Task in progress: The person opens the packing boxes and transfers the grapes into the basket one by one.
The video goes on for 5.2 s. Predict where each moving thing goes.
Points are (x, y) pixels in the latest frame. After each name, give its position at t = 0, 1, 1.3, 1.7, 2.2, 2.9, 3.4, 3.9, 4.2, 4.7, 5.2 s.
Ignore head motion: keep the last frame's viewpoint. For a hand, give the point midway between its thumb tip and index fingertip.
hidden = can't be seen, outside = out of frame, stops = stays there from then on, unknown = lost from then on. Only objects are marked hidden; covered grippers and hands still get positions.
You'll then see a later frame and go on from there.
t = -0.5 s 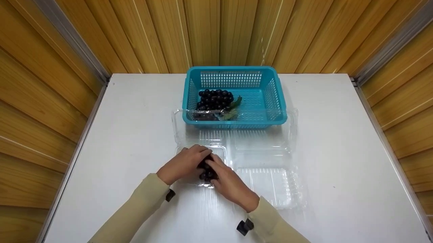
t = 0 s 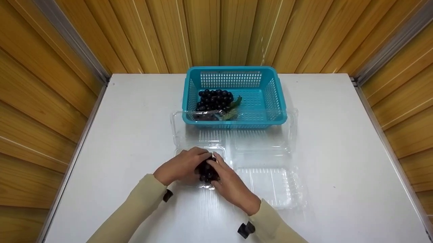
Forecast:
dark purple grape bunch: (202, 167) (202, 167) (202, 167) (202, 167) (202, 168) (202, 169) (201, 167) (199, 165) (198, 163) stops
left hand: (211, 168) (217, 171) (217, 171) (218, 171) (216, 169) (215, 168) (215, 162) (213, 160) (210, 159) stops

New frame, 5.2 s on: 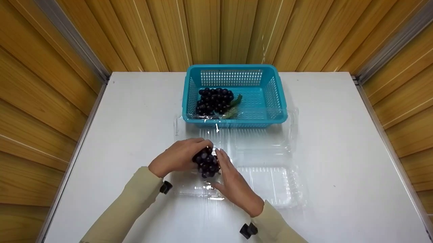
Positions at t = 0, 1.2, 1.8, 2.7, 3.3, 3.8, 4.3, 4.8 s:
dark purple grape bunch: (197, 159) (201, 151) (203, 144) (207, 129) (212, 120) (218, 109) (223, 102) (226, 94)
left hand: (210, 161) (211, 151) (213, 145) (217, 130) (222, 120) (228, 111) (231, 103) (234, 93)
right hand: (217, 169) (222, 161) (227, 157) (231, 157) unknown

